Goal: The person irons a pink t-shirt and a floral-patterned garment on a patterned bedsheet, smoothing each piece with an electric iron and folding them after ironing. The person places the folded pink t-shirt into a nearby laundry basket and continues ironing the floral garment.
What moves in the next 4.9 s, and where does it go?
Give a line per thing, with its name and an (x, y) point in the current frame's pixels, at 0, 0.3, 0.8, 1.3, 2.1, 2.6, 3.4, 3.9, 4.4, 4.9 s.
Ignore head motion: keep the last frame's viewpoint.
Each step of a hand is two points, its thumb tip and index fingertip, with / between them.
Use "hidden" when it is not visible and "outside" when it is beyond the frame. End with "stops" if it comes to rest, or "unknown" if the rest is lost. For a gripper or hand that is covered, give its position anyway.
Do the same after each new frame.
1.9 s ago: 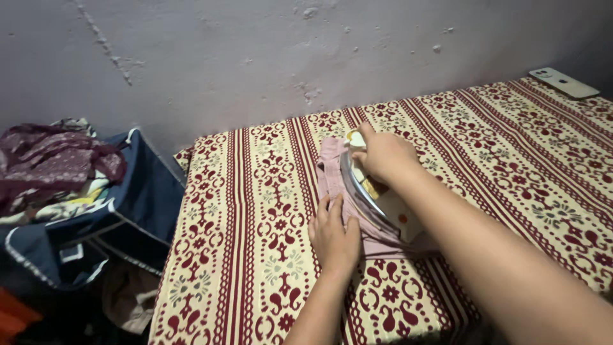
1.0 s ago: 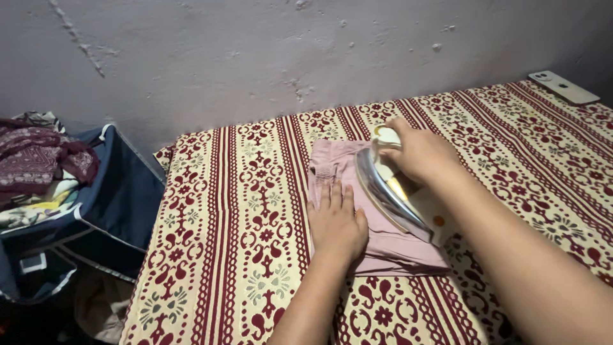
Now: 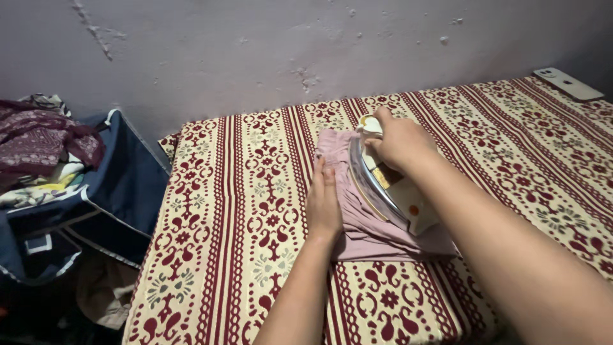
cream and chrome electric iron: (388, 182) (414, 216) (398, 171) (417, 233) (416, 221) (384, 166) (415, 249) (372, 168) (383, 191) (413, 186)
left hand: (328, 170)/(320, 158) (344, 177)/(316, 159) (356, 196)/(330, 155) (336, 187)/(316, 157) (340, 194)/(331, 158) (333, 190)/(329, 157) (332, 190)/(323, 160) (333, 191)/(324, 156) (335, 199)/(338, 162) (337, 195)/(333, 168)
right hand: (366, 144)/(380, 122) (384, 178)/(389, 146) (381, 140)/(385, 110) (391, 196)/(395, 159) (396, 182)/(401, 147) (366, 138)/(368, 107) (392, 217)/(394, 175) (349, 135)/(365, 107) (361, 159)/(368, 126) (394, 153)/(401, 120)

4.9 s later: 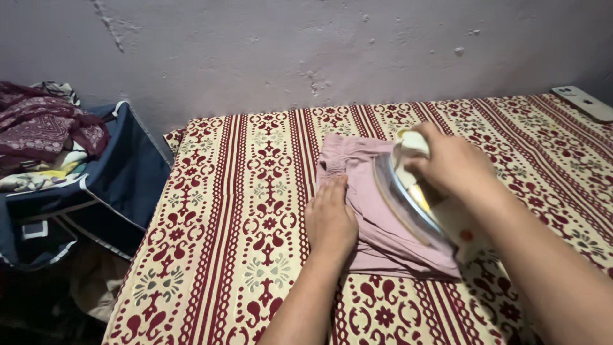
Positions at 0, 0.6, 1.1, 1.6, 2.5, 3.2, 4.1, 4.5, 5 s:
cream and chrome electric iron: (422, 199) (425, 216) (596, 282) outside outside outside stops
left hand: (343, 204)/(341, 176) (355, 187)/(339, 169) (365, 206)/(342, 178) (363, 207)/(342, 179) (358, 208)/(342, 184) (353, 212)/(316, 183) (355, 216)/(314, 186) (356, 213)/(314, 183) (345, 198)/(347, 201)
right hand: (404, 165)/(413, 132) (393, 180)/(395, 143) (538, 210)/(538, 179) outside outside (404, 210)/(428, 184) (415, 212)/(418, 205) (422, 200)/(429, 198) (415, 181)/(405, 192)

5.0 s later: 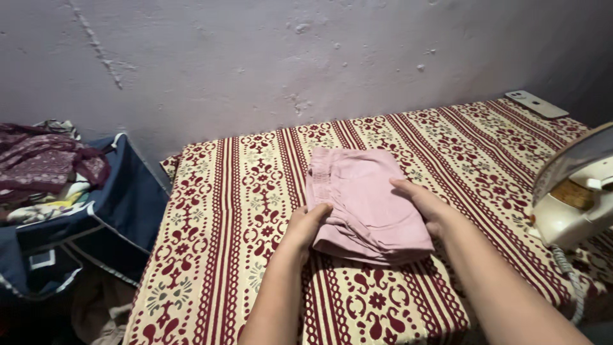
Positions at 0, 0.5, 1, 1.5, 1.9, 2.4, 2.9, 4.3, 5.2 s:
folded pink garment: (364, 205) (314, 196) (190, 236) (192, 224) (161, 223) outside outside stops
white floral garment: (57, 204) (57, 204) (57, 204) (57, 204) (57, 204) (57, 204) (57, 204) (240, 99) (335, 196)
white cloth with black line pattern: (57, 127) (57, 127) (57, 127) (57, 127) (57, 127) hidden hidden (54, 179) (66, 176)
left hand: (328, 205)/(331, 208) (251, 194)/(284, 187) (123, 271)/(161, 233) (150, 246)/(165, 226) (97, 272)/(118, 255) outside (94, 208)/(64, 202) (108, 194)/(94, 187) (326, 197)/(324, 178)
right hand: (389, 184)/(384, 195) (331, 175)/(326, 145) (210, 219)/(219, 191) (226, 193)/(208, 199) (184, 173)/(167, 181) (87, 97)/(78, 111) (151, 183)/(154, 187) (267, 53)/(252, 53) (362, 192)/(362, 166)

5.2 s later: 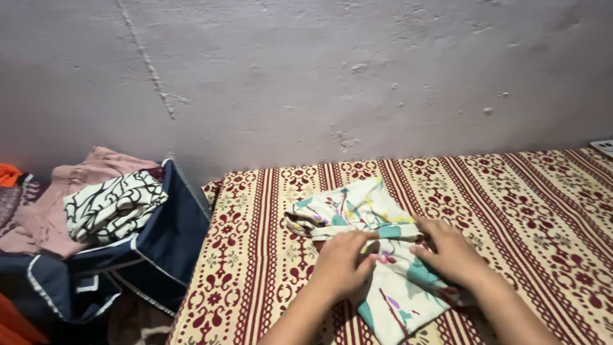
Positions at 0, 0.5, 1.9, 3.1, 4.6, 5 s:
white floral garment: (383, 254) (402, 252) (325, 276) (295, 274) (356, 287) (370, 285)
left hand: (375, 259)/(374, 236) (312, 239)/(340, 239) (256, 311)/(255, 267) (171, 246)/(152, 219) outside (333, 261)/(323, 224)
right hand: (414, 250)/(416, 218) (355, 313)/(340, 305) (353, 260)/(362, 214) (501, 212)/(523, 203) (501, 233)/(514, 214) (530, 289)/(513, 249)

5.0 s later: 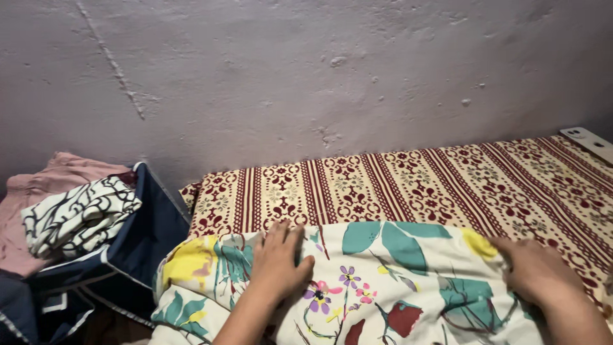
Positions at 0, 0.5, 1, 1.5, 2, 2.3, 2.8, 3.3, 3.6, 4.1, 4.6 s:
white floral garment: (345, 286) (348, 296) (331, 255) (330, 262) (339, 287) (340, 296) (347, 307) (342, 311) (342, 311) (350, 314) (356, 320)
left hand: (312, 261)/(301, 224) (291, 302)/(290, 270) (296, 221)/(283, 186) (353, 324)/(349, 304) outside/(336, 326) (311, 341)/(302, 334) outside/(308, 333) outside outside outside (343, 279)/(337, 273)
right hand: (505, 276)/(489, 238) (484, 275)/(479, 251) (471, 197)/(478, 177) (500, 256)/(485, 232) (516, 267)/(503, 243) (393, 332)/(389, 304) outside/(341, 332) outside (444, 328)/(415, 296) (510, 310)/(488, 284) (476, 224)/(485, 209)

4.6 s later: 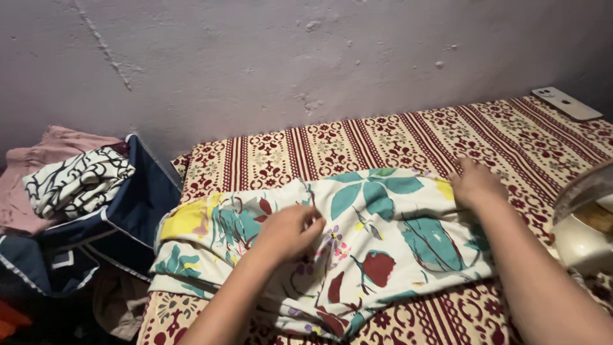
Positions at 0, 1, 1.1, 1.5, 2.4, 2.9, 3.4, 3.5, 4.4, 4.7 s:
cream and chrome electric iron: (585, 220) (585, 220) (585, 220) outside outside (486, 211) (446, 188) (440, 184) (419, 188) (419, 233)
left hand: (321, 226)/(317, 224) (308, 216)/(296, 188) (333, 227)/(328, 196) (450, 330)/(453, 280) (497, 333)/(497, 296) (467, 300)/(494, 283) (358, 238)/(350, 208) (353, 236)/(345, 204) (338, 224)/(324, 202) (328, 227)/(315, 202)
right hand: (448, 178)/(458, 165) (445, 224)/(451, 199) (444, 238)/(450, 207) (590, 228)/outside (592, 234)/outside (487, 173)/(501, 178) (430, 150)/(450, 149) (426, 148)/(445, 146) (409, 155)/(429, 148) (406, 202)/(422, 190)

